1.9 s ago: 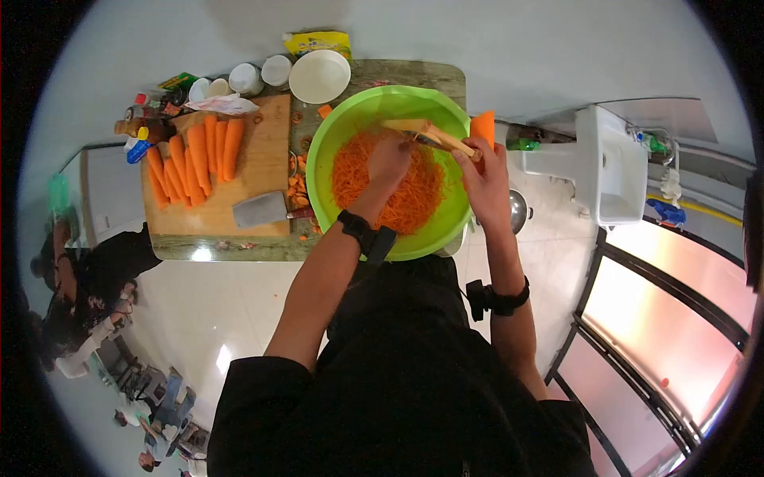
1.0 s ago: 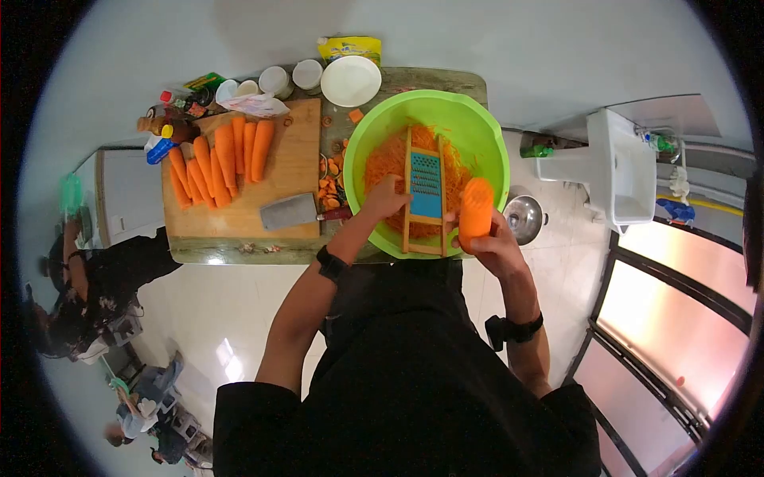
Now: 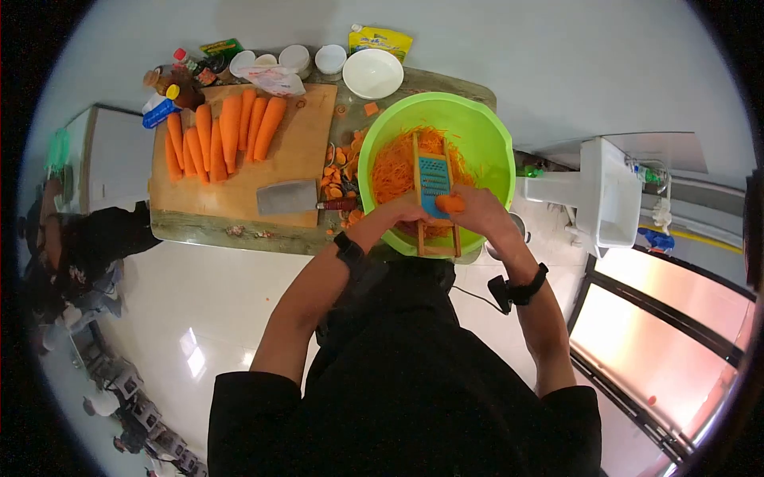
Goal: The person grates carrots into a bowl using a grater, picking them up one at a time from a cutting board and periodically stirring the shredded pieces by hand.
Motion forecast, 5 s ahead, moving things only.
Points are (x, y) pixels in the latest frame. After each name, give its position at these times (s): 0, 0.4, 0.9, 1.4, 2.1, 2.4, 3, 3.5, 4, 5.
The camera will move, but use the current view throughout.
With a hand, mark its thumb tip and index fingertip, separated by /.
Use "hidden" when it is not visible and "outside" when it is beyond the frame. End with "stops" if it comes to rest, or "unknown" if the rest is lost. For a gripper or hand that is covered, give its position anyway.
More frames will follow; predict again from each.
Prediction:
wooden grater with blue plate: (436, 193) (435, 191) (435, 200) (435, 198) (429, 165) (413, 167) (421, 168) stops
peeled carrot piece: (452, 204) (446, 213) (441, 170) (441, 199) (438, 138) (435, 148) (433, 160) (430, 130) (436, 173) (441, 170)
large green plastic bowl: (437, 175) (437, 175) (437, 175) (437, 175) (428, 146) stops
left hand: (434, 222)/(445, 206) (434, 221)/(438, 208) (437, 227)/(439, 214) (430, 231)/(438, 219) (428, 180)/(425, 182) (397, 167)/(397, 175) (408, 178)/(391, 164) (407, 178)/(392, 169) (409, 166)/(409, 182) (420, 202)/(415, 189)
right hand: (445, 211)/(451, 203) (445, 214)/(447, 214) (435, 168)/(444, 164) (436, 206)/(438, 199) (433, 139)/(443, 135) (433, 145)/(440, 147) (429, 168)/(437, 165) (427, 130)/(432, 128) (432, 176)/(444, 177) (437, 171)/(452, 173)

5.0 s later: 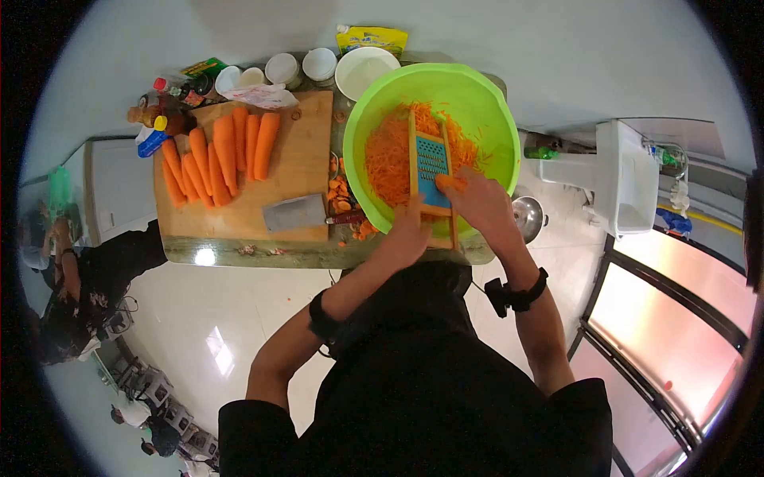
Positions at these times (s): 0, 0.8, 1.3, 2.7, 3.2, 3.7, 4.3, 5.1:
peeled carrot piece: (451, 184) (448, 197) (432, 188) (426, 150) (429, 171) (438, 172) (439, 185) (427, 125)
left hand: (431, 218)/(425, 201) (430, 243)/(437, 232) (431, 242)/(438, 232) (434, 246)/(431, 236) (437, 240)/(436, 231) (445, 231)/(439, 222) (437, 244)/(438, 227) (437, 241)/(423, 232)
right hand: (446, 187)/(463, 185) (449, 202)/(462, 199) (432, 197)/(440, 192) (422, 151)/(433, 150) (429, 177)/(427, 167) (435, 174)/(448, 169) (438, 189)/(451, 187) (422, 126)/(432, 125)

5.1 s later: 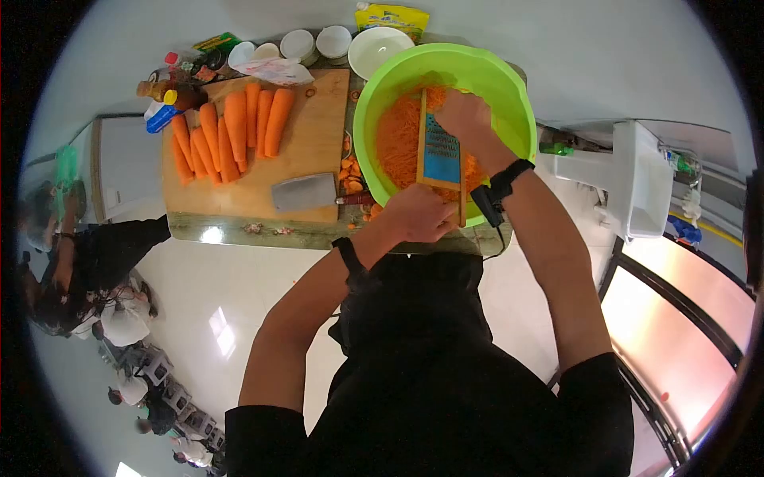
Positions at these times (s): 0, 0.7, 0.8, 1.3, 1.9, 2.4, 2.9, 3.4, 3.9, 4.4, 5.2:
peeled carrot piece: (445, 107) (449, 150) (448, 143) (446, 120) (450, 147) (444, 126) (448, 161) (437, 114) (452, 172) (435, 105) (441, 125)
left hand: (451, 227)/(437, 217) (449, 227)/(440, 214) (446, 230)/(434, 218) (461, 211)/(442, 215) (463, 212)/(447, 206) (472, 228)/(443, 217) (470, 235)/(465, 206) (475, 235)/(446, 224) (471, 239)/(465, 214) (483, 236)/(455, 226) (479, 242)/(454, 232)
right hand: (441, 108)/(451, 108) (445, 155)/(457, 155) (444, 138)/(455, 138) (446, 124)/(457, 118) (449, 146)/(460, 146) (439, 129)/(449, 123) (448, 171)/(458, 168) (437, 112)/(448, 111) (448, 180)/(457, 175) (433, 105)/(446, 102) (436, 130)/(444, 122)

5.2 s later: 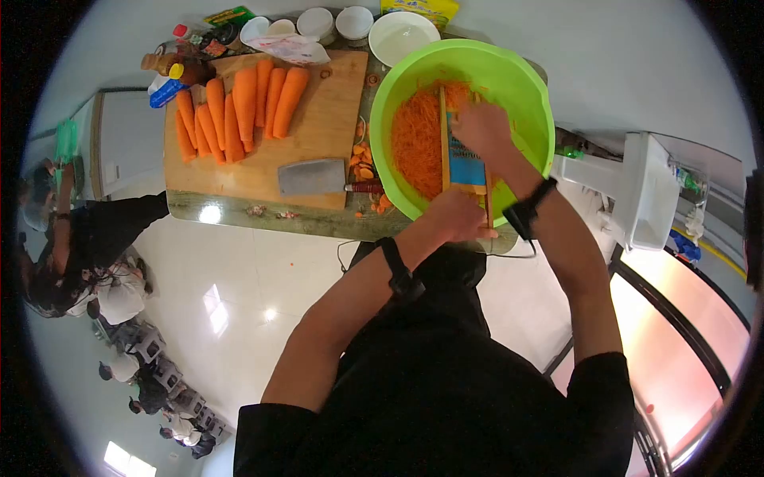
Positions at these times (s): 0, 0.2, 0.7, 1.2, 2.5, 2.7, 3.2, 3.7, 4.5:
peeled carrot piece: (461, 118) (454, 98) (472, 175) (450, 95) (464, 186) (466, 171) (473, 161) (478, 179) (503, 148)
left hand: (490, 241)/(465, 229) (494, 238)/(470, 224) (491, 235)/(480, 215) (495, 235)/(472, 223) (435, 52)/(426, 65) (448, 61)/(439, 71) (454, 62)/(446, 73) (471, 92)/(463, 97) (452, 160)/(447, 155)
right hand: (456, 124)/(464, 116) (452, 100)/(461, 95) (471, 178)/(480, 176) (448, 102)/(459, 95) (439, 197)/(435, 191) (436, 188)/(439, 179) (441, 182)/(452, 174) (450, 196)/(467, 180) (493, 157)/(513, 157)

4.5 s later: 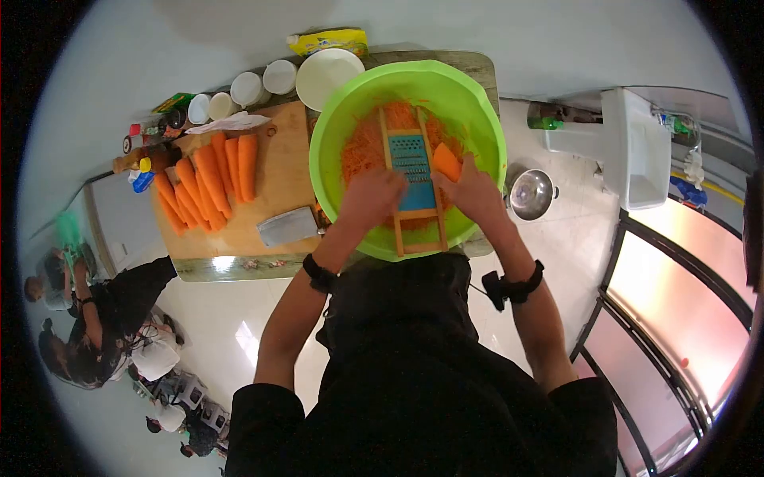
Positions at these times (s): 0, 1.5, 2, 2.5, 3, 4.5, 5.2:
peeled carrot piece: (448, 163) (426, 189) (418, 194) (420, 179) (407, 138) (419, 208) (396, 124)
left hand: (400, 189)/(394, 185) (416, 206)/(407, 209) (397, 178)/(392, 181) (397, 188)/(385, 170) (393, 188)/(381, 170) (414, 192)/(391, 178) (402, 185)/(395, 184)
right hand: (437, 178)/(462, 167) (415, 195)/(440, 185) (410, 198)/(433, 189) (415, 184)/(431, 176) (400, 137)/(414, 132) (416, 206)/(432, 207) (393, 119)/(405, 114)

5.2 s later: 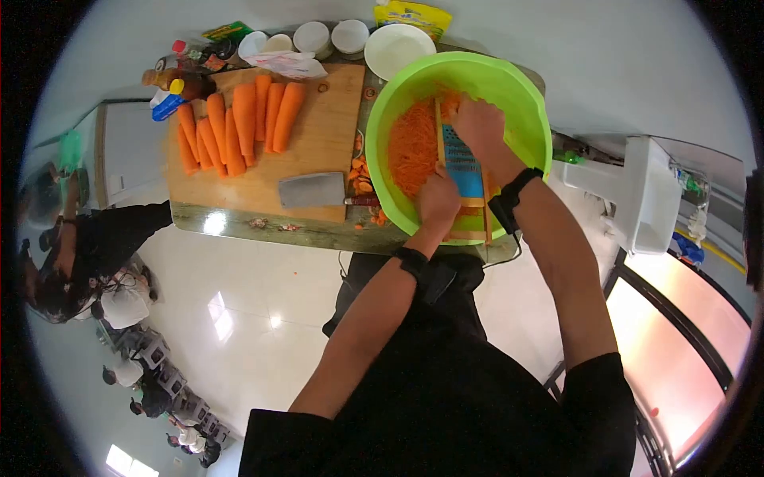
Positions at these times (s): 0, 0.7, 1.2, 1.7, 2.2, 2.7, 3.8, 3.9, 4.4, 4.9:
wooden grater with blue plate: (463, 171) (493, 204) (507, 227) (482, 201) (476, 212) (468, 184) (471, 185) (469, 189) (469, 192) (465, 179)
peeled carrot piece: (456, 112) (502, 208) (516, 218) (499, 204) (492, 200) (488, 181) (471, 185) (472, 183) (479, 197) (480, 190)
left hand: (444, 173)/(436, 172) (482, 206)/(474, 199) (491, 214)/(501, 232) (464, 188)/(479, 203) (459, 200)/(475, 216) (452, 174)/(462, 195) (469, 234)/(458, 206) (471, 251)/(470, 225) (465, 228)/(457, 209) (452, 202)/(441, 197)
right hand: (456, 107)/(467, 105) (506, 203)/(519, 208) (527, 213)/(537, 217) (501, 202)/(515, 208) (497, 195)/(509, 199) (491, 177)/(504, 182) (469, 183)/(483, 183) (471, 181)/(486, 181) (481, 197)/(494, 195) (478, 187)/(493, 187)

